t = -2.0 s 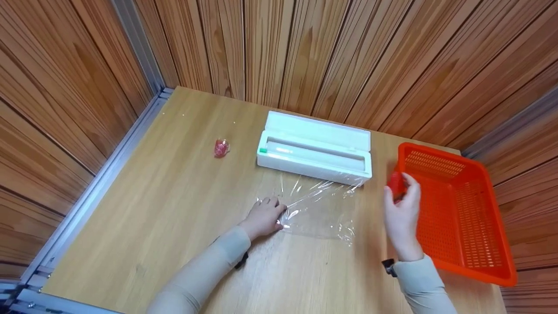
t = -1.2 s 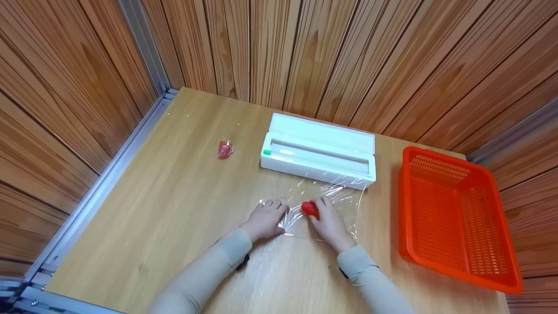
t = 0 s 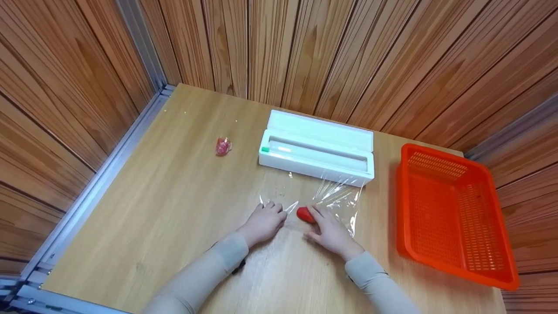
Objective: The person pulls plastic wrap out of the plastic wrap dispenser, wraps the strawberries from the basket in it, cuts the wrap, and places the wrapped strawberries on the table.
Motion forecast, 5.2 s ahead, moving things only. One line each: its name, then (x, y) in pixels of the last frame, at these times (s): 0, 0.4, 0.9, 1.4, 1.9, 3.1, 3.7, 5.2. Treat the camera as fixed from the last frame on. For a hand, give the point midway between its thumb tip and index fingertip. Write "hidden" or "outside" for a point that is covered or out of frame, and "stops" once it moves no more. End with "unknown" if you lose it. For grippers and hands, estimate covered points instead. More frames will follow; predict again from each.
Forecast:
red strawberry: (305, 215) (305, 213) (305, 213) (306, 212) (308, 208) (313, 206) stops
clear plastic wrap sheet: (310, 206) (309, 203) (311, 200) (310, 198) (310, 195) (312, 193) (312, 193) (317, 196)
left hand: (288, 221) (290, 214) (290, 207) (290, 202) (283, 195) (313, 208) (317, 205) (317, 203)
right hand: (310, 219) (312, 217) (312, 212) (313, 209) (314, 205) (319, 200) (320, 203) (360, 208)

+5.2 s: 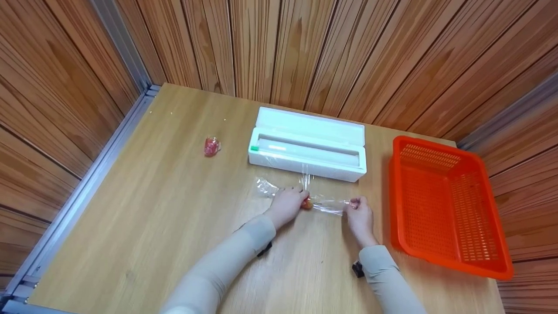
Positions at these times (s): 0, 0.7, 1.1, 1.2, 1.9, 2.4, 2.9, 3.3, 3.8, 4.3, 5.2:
red strawberry: (307, 203) (307, 201) (307, 199) (306, 199) (304, 193) (303, 193) (302, 192) (302, 192) (301, 189) (302, 185) (300, 183)
clear plastic wrap sheet: (310, 194) (309, 191) (308, 192) (308, 192) (304, 189) (303, 188) (297, 188) (297, 189) (296, 186) (296, 183) (295, 181)
left hand: (309, 201) (311, 195) (311, 191) (311, 192) (308, 189) (305, 187) (281, 191) (274, 190) (271, 178) (269, 184) (261, 179)
right hand: (353, 203) (330, 206) (329, 202) (329, 201) (317, 195) (314, 192) (313, 192) (312, 191) (309, 191) (309, 184) (308, 184)

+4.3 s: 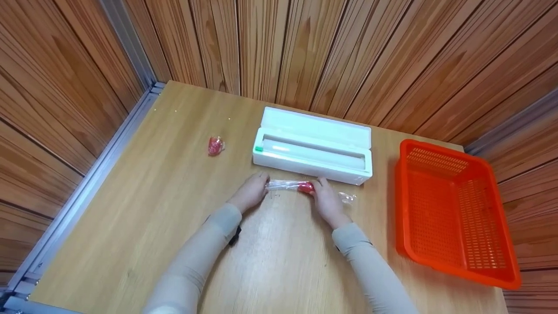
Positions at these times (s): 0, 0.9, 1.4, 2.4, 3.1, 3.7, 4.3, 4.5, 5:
clear plastic wrap sheet: (300, 185) (299, 183) (299, 184) (299, 182) (278, 180) stops
green slide cutter: (259, 149) (259, 149) (259, 149) (259, 149) (258, 149) (258, 148) (262, 149) (263, 149) (281, 153)
left hand: (273, 185) (265, 180) (255, 178) (270, 153) stops
right hand: (314, 187) (312, 186) (312, 188) (313, 188) (271, 151) (263, 150) (269, 151) (271, 151) (287, 155)

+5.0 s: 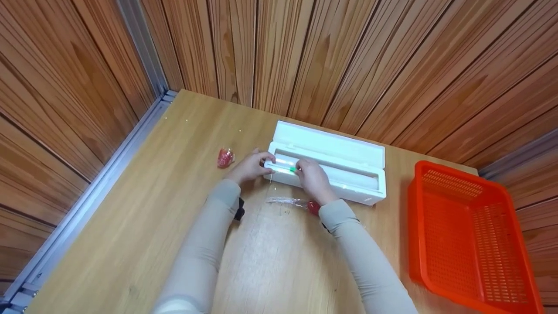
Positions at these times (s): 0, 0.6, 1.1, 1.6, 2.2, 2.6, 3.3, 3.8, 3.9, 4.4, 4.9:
clear plastic wrap sheet: (301, 203) (301, 203) (301, 203) (301, 203) (301, 203) (301, 203) (301, 203) (320, 206) stops
green slide cutter: (293, 169) (293, 170) (294, 170) (348, 184) (365, 189) (378, 193) stops
left hand: (279, 168) (283, 167) (282, 170) (280, 169) (281, 168) (282, 166) (274, 162) (275, 184) (275, 192) (274, 209) unknown
right hand: (299, 171) (299, 171) (302, 172) (354, 185) (383, 192) (382, 188) (363, 194) (338, 214) (340, 214) (336, 203) (325, 210)

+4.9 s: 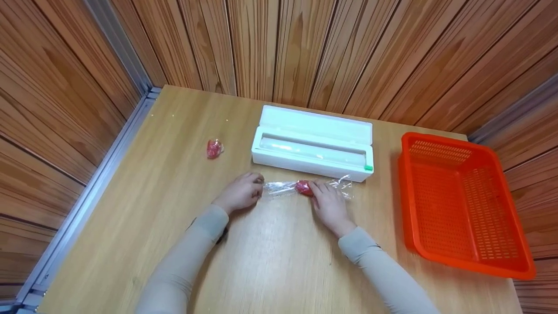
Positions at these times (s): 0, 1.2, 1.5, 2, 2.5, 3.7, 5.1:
red strawberry: (304, 188) (302, 202) (302, 199) (302, 194) (314, 188) (304, 182) (302, 187)
clear plastic wrap sheet: (300, 187) (300, 202) (301, 200) (302, 194) (309, 187) stops

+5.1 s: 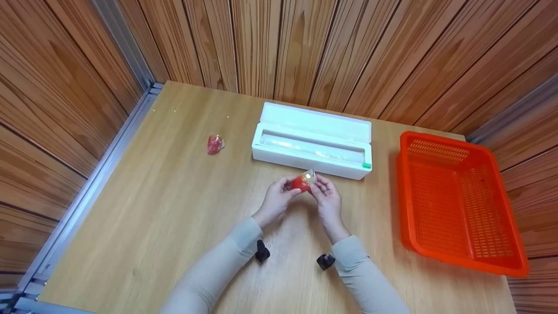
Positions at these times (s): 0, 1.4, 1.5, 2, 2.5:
red strawberry: (301, 183) (230, 145) (231, 144) (236, 146) (237, 145)
clear plastic wrap sheet: (304, 181) (232, 143) (233, 141) (238, 142) (237, 143)
left hand: (304, 184) (235, 145) stops
right hand: (316, 180) (241, 155) stops

